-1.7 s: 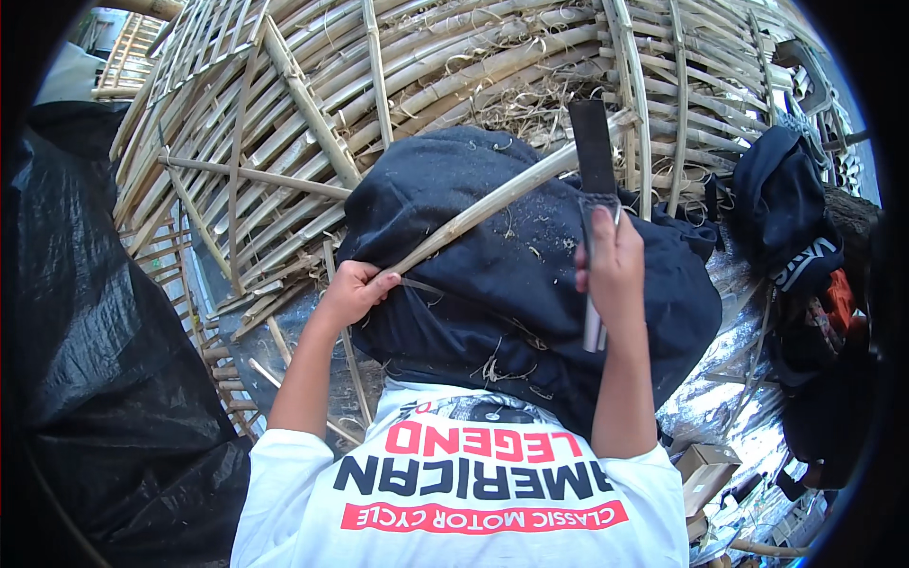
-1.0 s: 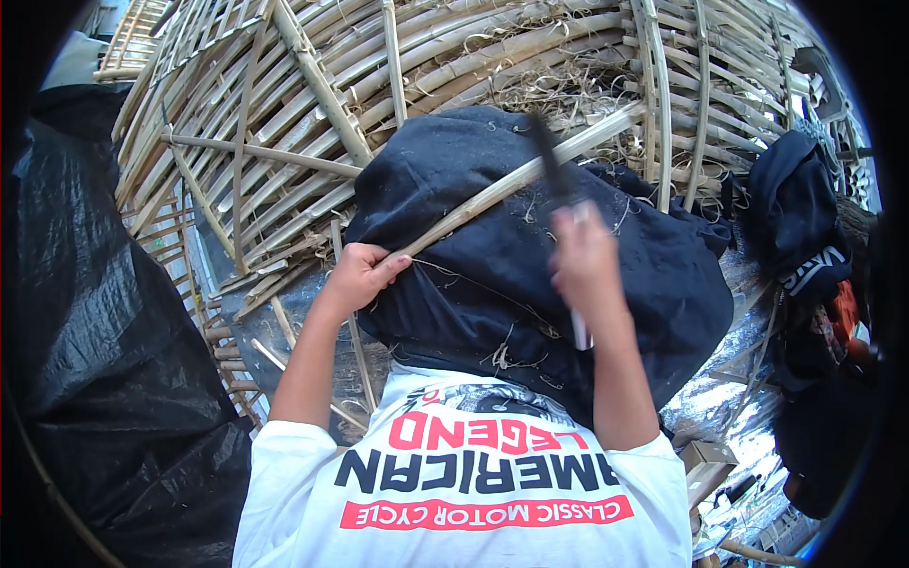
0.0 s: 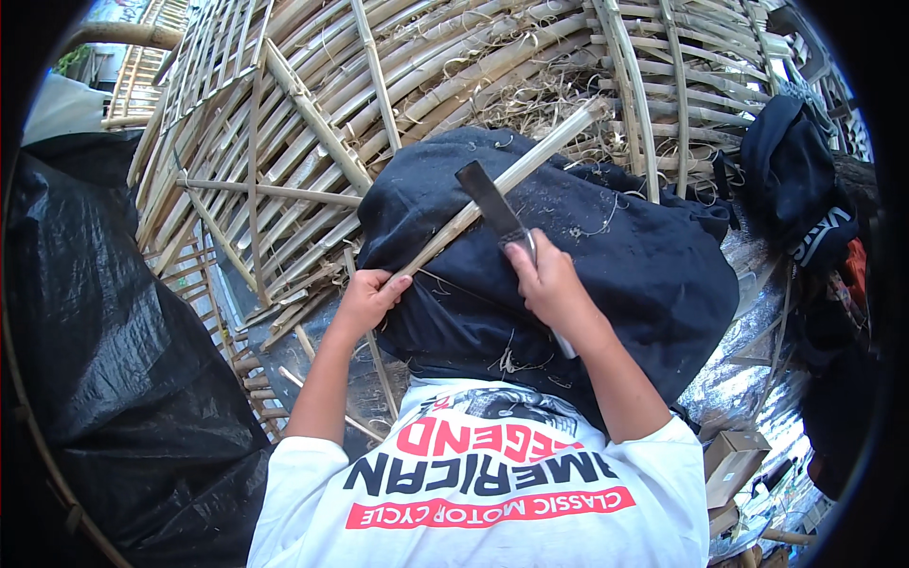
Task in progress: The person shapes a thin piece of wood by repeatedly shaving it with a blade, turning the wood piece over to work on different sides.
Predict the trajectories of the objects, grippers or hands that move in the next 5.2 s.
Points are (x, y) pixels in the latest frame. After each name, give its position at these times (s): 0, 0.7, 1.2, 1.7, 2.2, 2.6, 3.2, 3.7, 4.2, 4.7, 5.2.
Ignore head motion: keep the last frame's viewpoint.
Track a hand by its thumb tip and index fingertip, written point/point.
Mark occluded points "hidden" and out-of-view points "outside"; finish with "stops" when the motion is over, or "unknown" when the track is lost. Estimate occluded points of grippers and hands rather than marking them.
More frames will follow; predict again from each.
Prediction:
broad knife with silver handle: (516, 240) (528, 228) (509, 261) (511, 259) (513, 264) (550, 225) (518, 248) (517, 246) (519, 247) (506, 253) (534, 249)
right hand: (524, 237)/(533, 246) (527, 232)/(541, 235) (512, 260)/(526, 260) (511, 263)/(524, 267) (516, 270)/(530, 270) (528, 256)/(545, 257) (508, 259)/(526, 257) (516, 249)/(523, 249) (507, 271)/(520, 266) (497, 276)/(514, 265) (533, 257)/(545, 257)

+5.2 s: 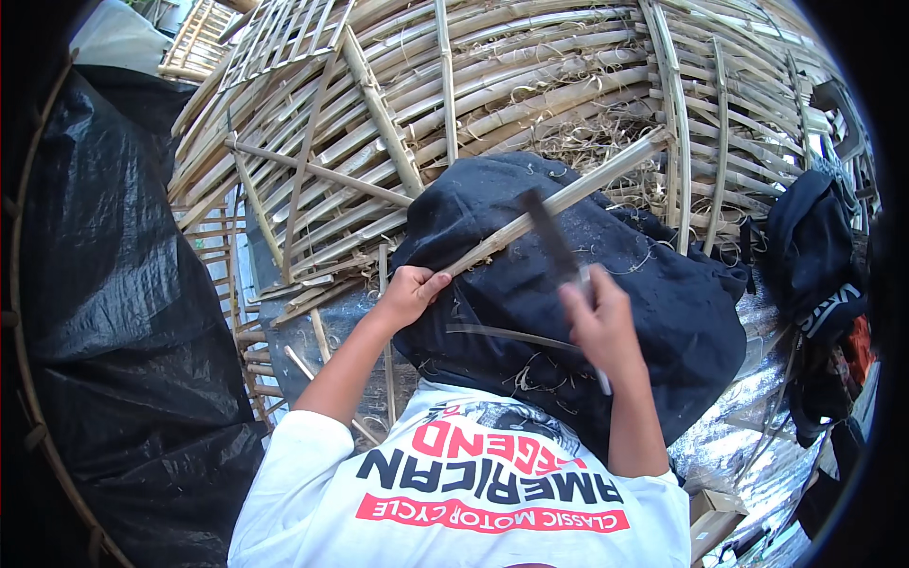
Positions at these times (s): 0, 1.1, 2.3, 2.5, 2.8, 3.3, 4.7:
thin bamboo strip: (545, 209) (278, 98) (564, 261) (576, 259) (579, 240) (559, 248) (566, 247)
broad knife with silver handle: (572, 277) (747, 316) (700, 281) (708, 261) (685, 218) (660, 248) (571, 307)
left hand: (452, 273)/(434, 298) (299, 179)/(336, 211) (587, 340)/(591, 323) (472, 303)/(455, 278) (441, 316)/(422, 309) (426, 316)/(416, 306) (448, 321)/(421, 291)
right hand: (571, 283)/(580, 286) (733, 301)/(729, 302) (671, 281)/(680, 242) (683, 255)/(691, 219) (663, 222)/(663, 193) (639, 250)/(639, 257) (572, 305)/(585, 303)

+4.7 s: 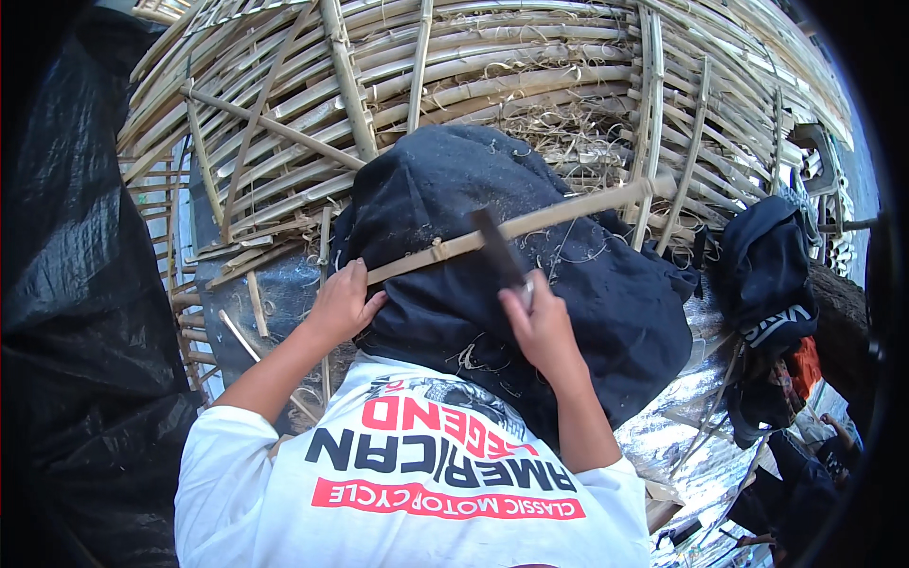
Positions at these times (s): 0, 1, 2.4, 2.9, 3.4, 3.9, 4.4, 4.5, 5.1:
thin bamboo strip: (514, 227) (520, 223) (511, 210) (506, 217) (514, 208) (511, 212) (501, 230) (513, 221) (522, 215)
broad knife with silver handle: (517, 288) (518, 282) (483, 289) (593, 278) (503, 276) (536, 267) (619, 236) (590, 245) (614, 247)
left hand: (386, 294)/(360, 261) (389, 297)/(361, 262) (388, 295)/(358, 264) (370, 288)/(358, 280) (386, 282)/(375, 288) (378, 286)/(368, 292) (368, 281)/(350, 279) (376, 279)/(361, 274) (376, 270)/(362, 269)
right hand: (518, 286)/(532, 286) (514, 285)/(530, 283) (482, 293)/(500, 285) (573, 279)/(573, 282) (488, 282)/(500, 283) (519, 269)/(523, 270) (610, 241)/(605, 246) (582, 247)/(584, 251) (606, 255)/(609, 253)

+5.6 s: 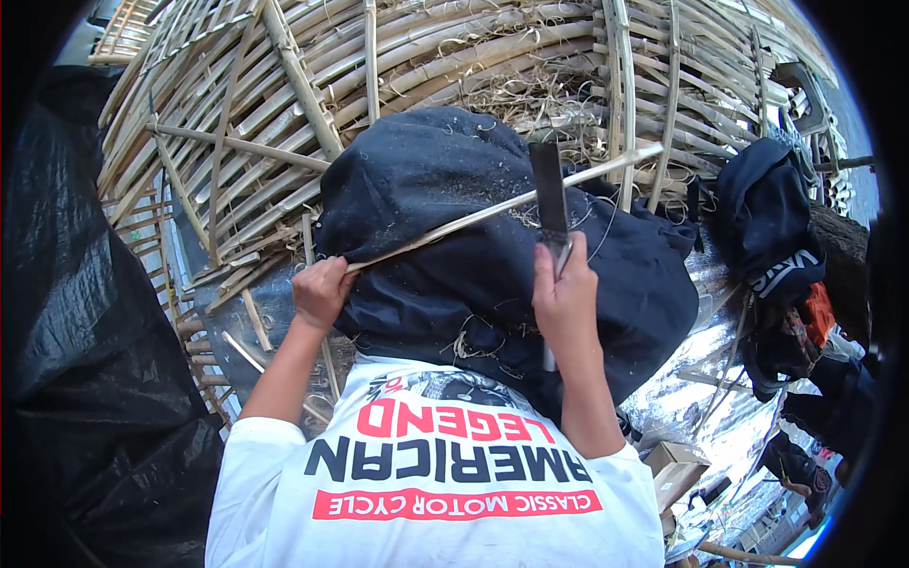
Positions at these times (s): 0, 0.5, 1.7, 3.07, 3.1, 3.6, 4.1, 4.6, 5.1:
thin bamboo strip: (500, 207) (519, 227) (511, 222) (417, 136) (433, 139) (492, 191) (495, 175) (494, 192) (518, 192)
broad knife with silver handle: (554, 239) (572, 256) (536, 267) (565, 263) (565, 263) (567, 273) (617, 176) (590, 205) (608, 214)
left hand: (360, 268)/(343, 272) (365, 269)/(348, 266) (363, 277)/(352, 270) (286, 297)/(278, 294) (284, 294)/(276, 292) (354, 259)/(334, 260) (365, 257)/(342, 257) stops
right hand: (553, 244)/(561, 245) (557, 258)/(565, 254) (495, 276)/(510, 269) (550, 275)/(551, 267) (550, 276)/(551, 266) (557, 282)/(560, 281) (602, 175)/(602, 179) (591, 198)/(593, 201) (594, 220)/(596, 223)

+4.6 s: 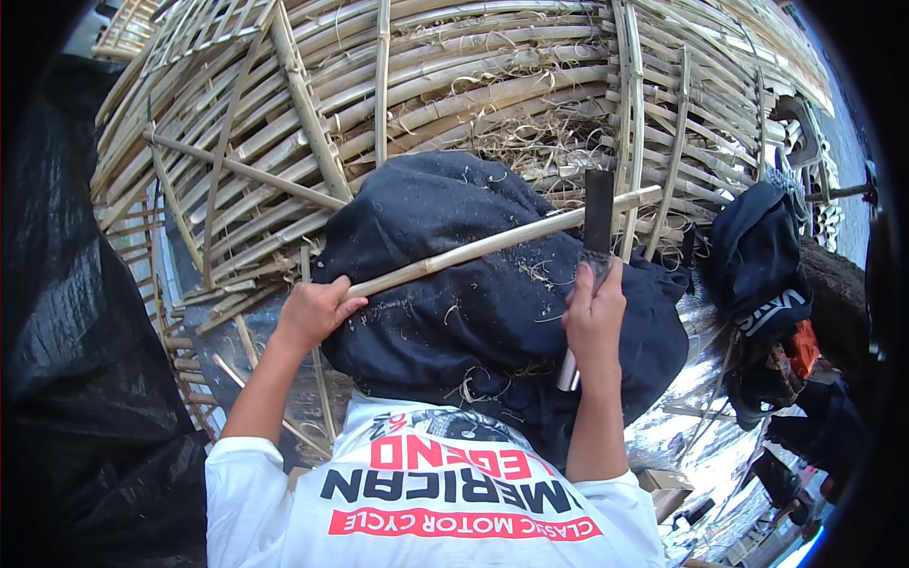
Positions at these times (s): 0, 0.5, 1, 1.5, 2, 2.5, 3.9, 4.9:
thin bamboo strip: (500, 241) (522, 240) (506, 233) (498, 222) (507, 211) (481, 256) (492, 253) (491, 236)
broad knife with silver handle: (595, 263) (612, 273) (602, 255) (568, 255) (653, 286) (551, 265) (649, 213) (583, 258)
left hand: (369, 302)/(339, 297) (369, 300)/(340, 294) (369, 300)/(340, 296) (369, 297)/(342, 293) (365, 299)/(342, 309) (368, 347)/(351, 360) (387, 334)/(363, 345) (372, 342)/(358, 347)
right hand: (596, 257)/(598, 259) (599, 280)/(599, 280) (583, 261)/(588, 264) (559, 252)/(562, 253) (629, 292)/(645, 272) (554, 271)/(574, 263) (659, 219)/(666, 206) (558, 269)/(597, 256)

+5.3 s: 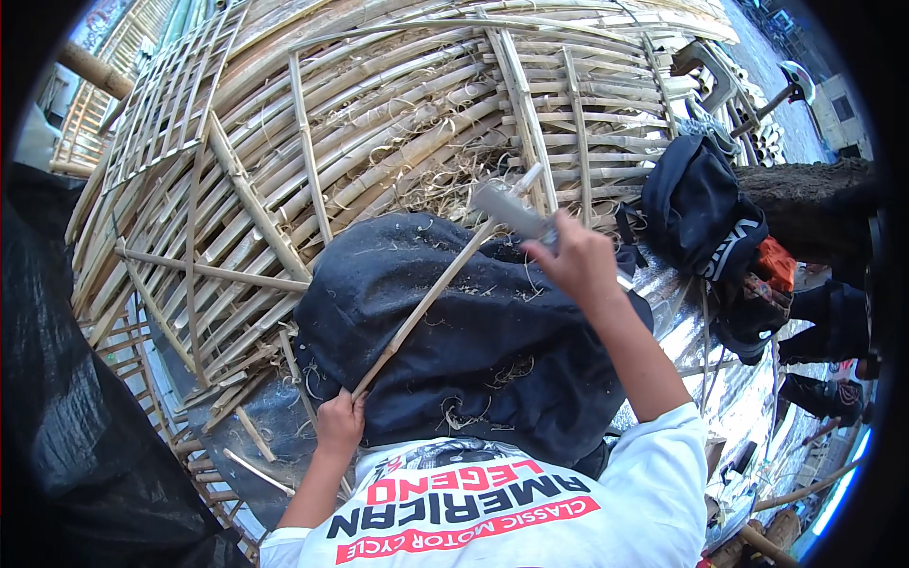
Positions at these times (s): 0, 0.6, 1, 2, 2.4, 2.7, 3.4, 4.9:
thin bamboo strip: (445, 280) (441, 277) (451, 277) (442, 274) (437, 278) (449, 273) (429, 270) (451, 264)
broad knife with silver handle: (547, 231) (529, 228) (592, 179) (559, 202) (552, 216) (608, 213) (496, 261) (593, 165)
left hand: (363, 394)/(354, 399) (364, 391)/(354, 398) (366, 390)/(356, 392) (364, 391)/(353, 397) (363, 390)/(352, 394) (360, 391)/(352, 392) (361, 386)/(351, 392) (368, 381)/(352, 379)
right hand: (519, 250)/(555, 232) (507, 237)/(544, 222) (562, 188)/(596, 192) (529, 223)/(566, 211) (548, 207)/(583, 203) (594, 209)/(611, 228) (472, 279)/(513, 259) (553, 180)/(590, 187)

